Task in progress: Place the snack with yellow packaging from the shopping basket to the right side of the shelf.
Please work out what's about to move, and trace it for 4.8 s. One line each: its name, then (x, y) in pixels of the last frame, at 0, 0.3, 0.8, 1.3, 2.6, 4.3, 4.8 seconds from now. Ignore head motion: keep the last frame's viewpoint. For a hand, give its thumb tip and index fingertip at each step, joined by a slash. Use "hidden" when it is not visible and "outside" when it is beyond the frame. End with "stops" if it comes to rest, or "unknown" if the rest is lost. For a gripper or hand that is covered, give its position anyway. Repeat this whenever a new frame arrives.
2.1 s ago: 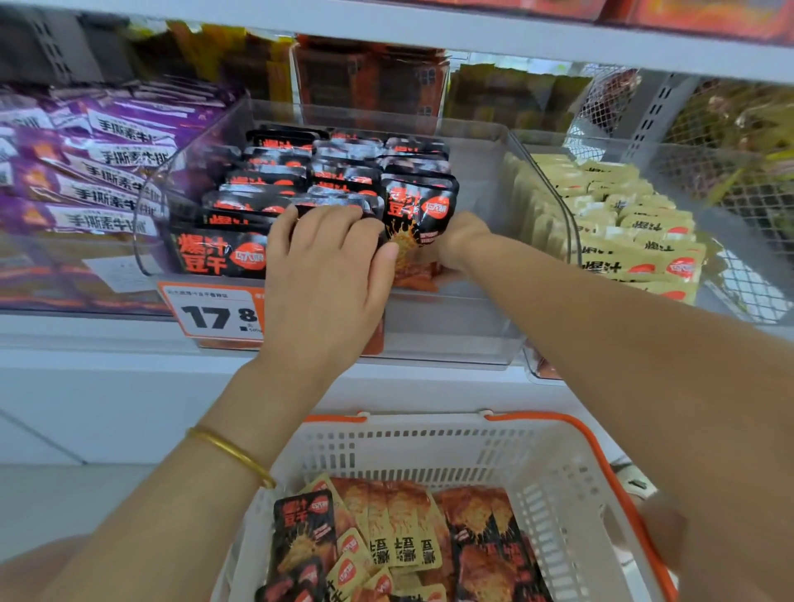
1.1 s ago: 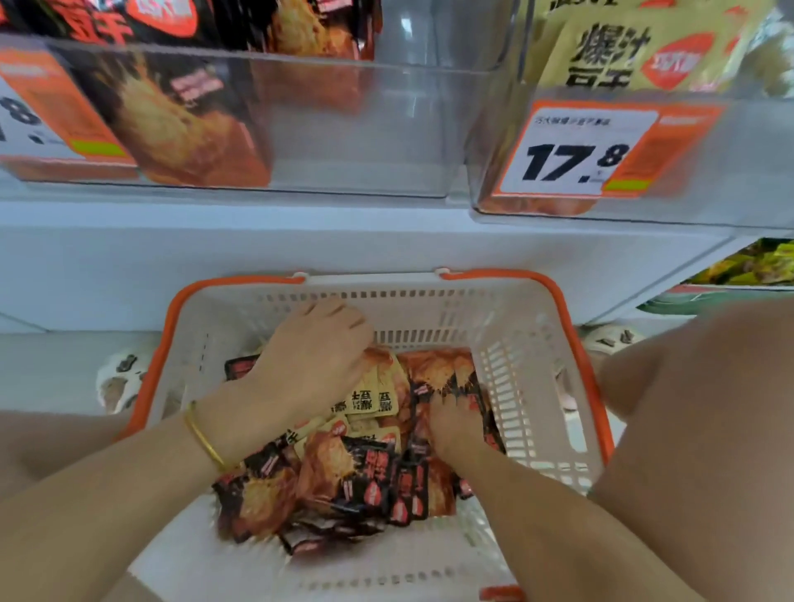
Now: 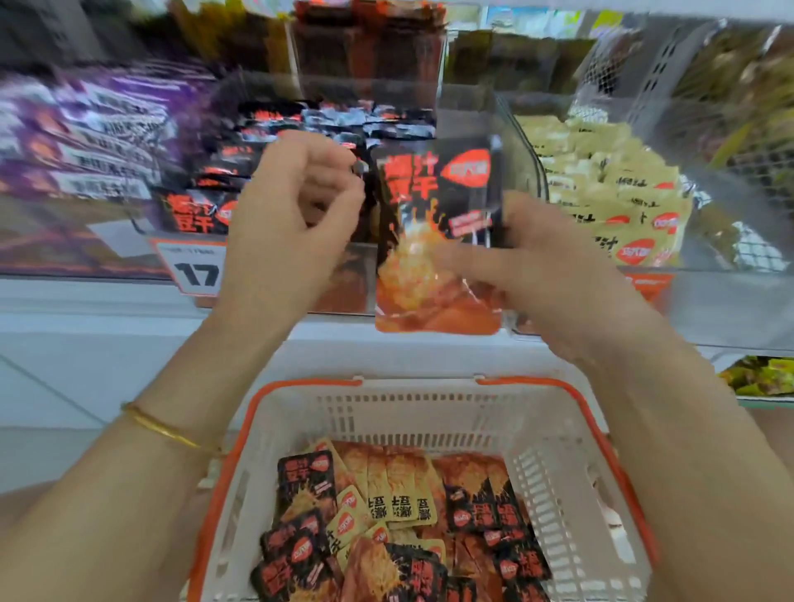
black tofu snack packet: (438, 236) (402, 195) (402, 197) (400, 206) (401, 213) hidden hidden
black tofu snack packet: hidden hidden hidden hidden (422, 450) (407, 212) (398, 231)
left hand: (355, 192)/(358, 168) (357, 230)/(352, 197) (353, 226)/(350, 194) (356, 253)/(366, 224) (420, 433)/(418, 426) (373, 245)/(385, 223) (407, 436)/(399, 437)
right hand: (426, 256)/(443, 239) (413, 211)/(421, 198) (389, 230)/(405, 224) (408, 203)/(425, 183) (436, 416)/(442, 407) (437, 211)/(443, 174) (450, 546)/(462, 536)

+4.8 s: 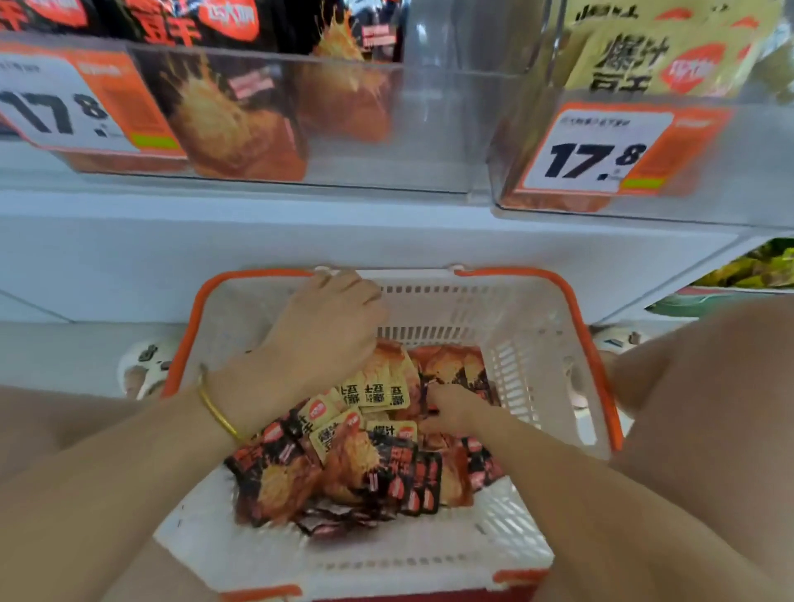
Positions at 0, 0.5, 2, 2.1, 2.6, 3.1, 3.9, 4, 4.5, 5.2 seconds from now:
black tofu snack packet: (370, 463) (394, 435) (351, 1) (357, 20) (356, 43) (356, 43) (356, 43) (356, 43) hidden hidden
black tofu snack packet: hidden hidden (435, 390) (435, 390) (435, 390) (452, 398) (416, 319) (392, 304) outside (342, 22)
left hand: (365, 331)/(361, 331) (378, 335)/(381, 328) (267, 2)/outside outside (286, 74)/(308, 28) (379, 327)/(376, 326) (404, 317)/(405, 300) (389, 291)/(383, 266) outside (272, 31)/outside
right hand: (418, 429)/(431, 420) (406, 406)/(410, 400) (358, 67)/(379, 50) (352, 63)/(383, 60) outside (457, 406)/(448, 370) (426, 304)/(404, 336) (441, 271)/(435, 291) outside (342, 51)/(371, 40)

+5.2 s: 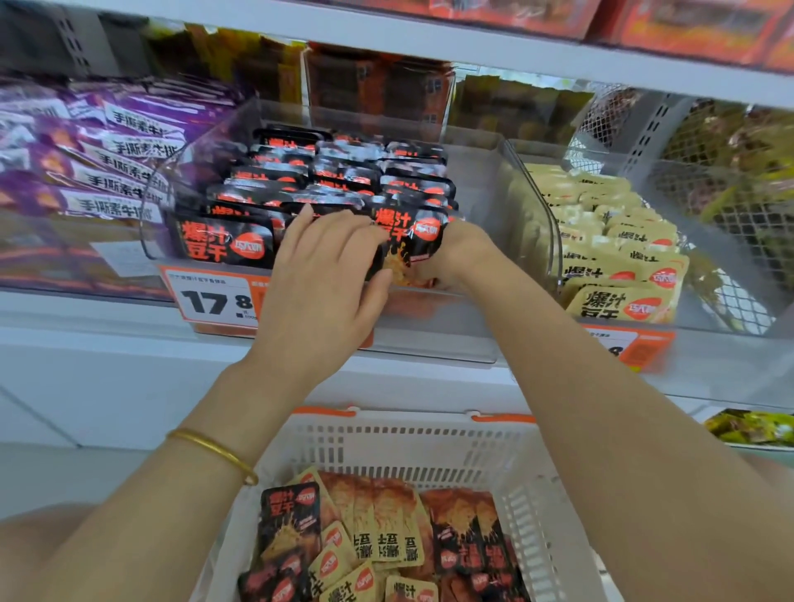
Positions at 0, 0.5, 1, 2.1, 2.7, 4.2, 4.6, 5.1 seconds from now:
black tofu snack packet: (409, 251) (412, 276) (412, 276) (412, 276) hidden hidden hidden hidden
black tofu snack packet: outside outside outside (491, 336) (419, 271) stops
black tofu snack packet: (454, 530) (454, 530) (454, 530) (454, 530) (454, 530) (469, 533) (446, 490) (435, 380)
left hand: (381, 272)/(378, 243) (421, 398)/(417, 390) (427, 477)/(411, 481) (445, 311)/(444, 292) (380, 270)/(375, 244) (400, 474)/(386, 482) (439, 525)/(435, 477) (438, 365)/(441, 325)
right hand: (404, 263)/(421, 254) (467, 367)/(488, 356) outside (465, 334)/(477, 296) (408, 267)/(434, 248) (462, 548)/(452, 508) (449, 479)/(440, 479) (453, 379)/(457, 371)

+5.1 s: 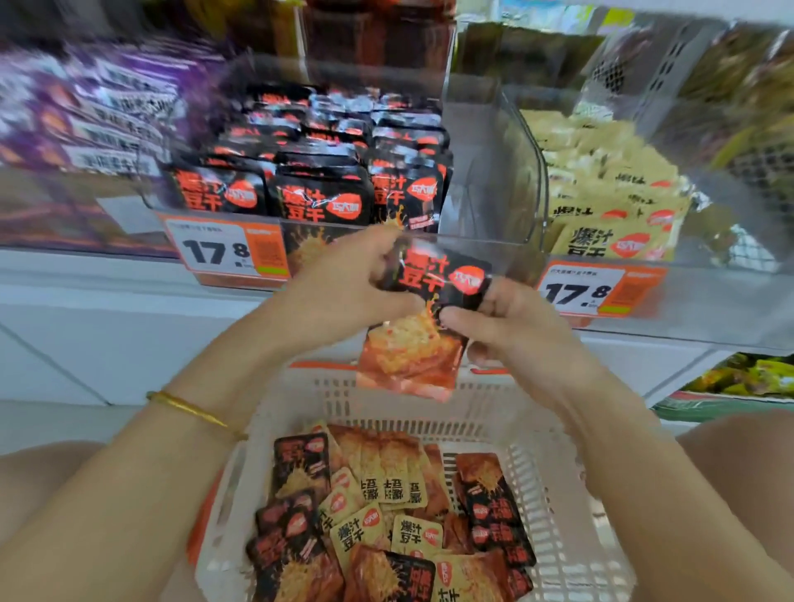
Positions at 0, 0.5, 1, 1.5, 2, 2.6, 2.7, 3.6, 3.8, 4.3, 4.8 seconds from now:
black tofu snack packet: (423, 318) (412, 211) (417, 231) (417, 231) (417, 231) (417, 231) (417, 231) hidden hidden hidden hidden
black tofu snack packet: (484, 488) (484, 488) (484, 488) (484, 481) (480, 488) (434, 363) (426, 324) (407, 234) (404, 218) (402, 226) (402, 226)
left hand: (425, 304)/(428, 265) (370, 223)/(366, 191) (397, 287)/(415, 269) (429, 413)/(429, 412) (435, 429)/(438, 413) (427, 326)/(438, 319) (422, 288)/(431, 271) (365, 214)/(377, 190) (361, 215)/(375, 190) (419, 330)/(427, 326) (418, 414)/(413, 423)
right hand: (441, 318)/(444, 308) (415, 205)/(439, 202) (464, 218)/(476, 187) (477, 524)/(480, 469) (475, 458)/(475, 475) (488, 311)/(451, 335) (477, 281)/(445, 304) (419, 227)/(437, 222) (416, 218)/(434, 208) (452, 336)/(465, 322) (469, 552)/(476, 479)

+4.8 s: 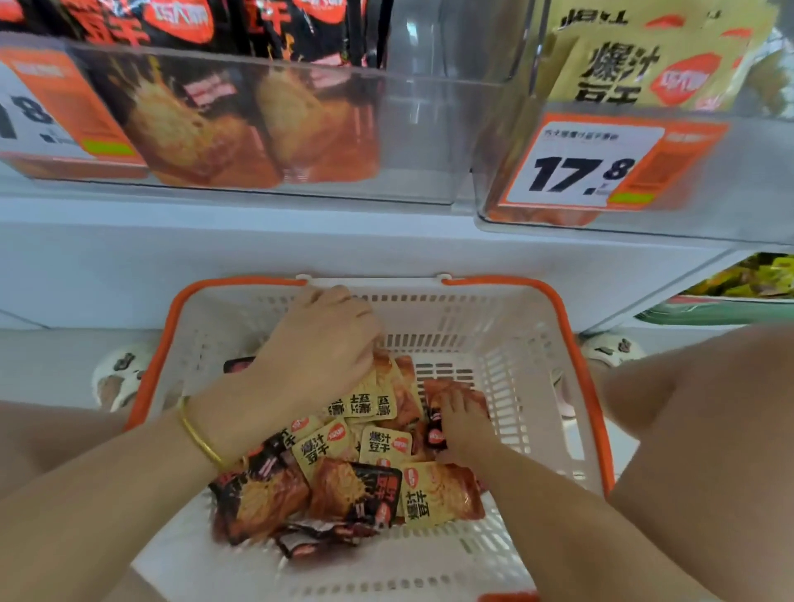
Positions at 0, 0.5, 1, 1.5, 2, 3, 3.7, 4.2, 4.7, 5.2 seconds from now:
black tofu snack packet: (447, 412) (426, 364) (333, 209) outside (318, 67) (315, 89) (315, 89) (315, 89) (315, 89) hidden
black tofu snack packet: hidden (448, 449) (448, 449) (448, 449) (448, 449) (462, 420) (439, 381) (384, 264) outside (339, 105)
left hand: (367, 341)/(364, 349) (399, 377)/(405, 348) (358, 204)/(347, 152) (224, 9)/outside (215, 16)/outside (383, 336)/(382, 339) (390, 350)/(397, 334) (383, 257)/(388, 216) outside (253, 3)/outside
right hand: (438, 456)/(448, 389) (427, 354)/(412, 358) (380, 225)/(405, 265) outside/(389, 31) outside (460, 447)/(460, 402) (449, 382)/(447, 383) (451, 227)/(422, 280) outside/(389, 2) outside

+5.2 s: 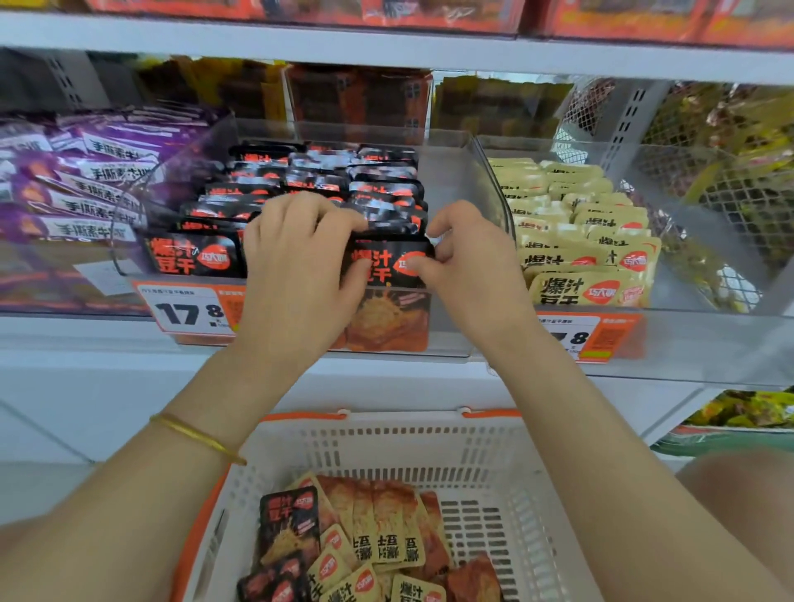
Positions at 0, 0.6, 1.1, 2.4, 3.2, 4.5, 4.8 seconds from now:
black tofu snack packet: outside outside (393, 593) (392, 290) (386, 296) stops
yellow tofu snack packet: hidden outside outside outside outside (624, 376) (735, 218)
left hand: (355, 259)/(353, 230) (354, 485)/(356, 479) (371, 493)/(369, 490) (366, 242)/(365, 230) (343, 443)/(346, 436) (588, 312)/(582, 296) (629, 243)/(596, 233)
right hand: (402, 253)/(425, 229) (397, 549)/(389, 540) (401, 582)/(400, 574) (426, 241)/(430, 222) (393, 462)/(384, 463) (598, 381)/(594, 355) (699, 231)/(709, 212)

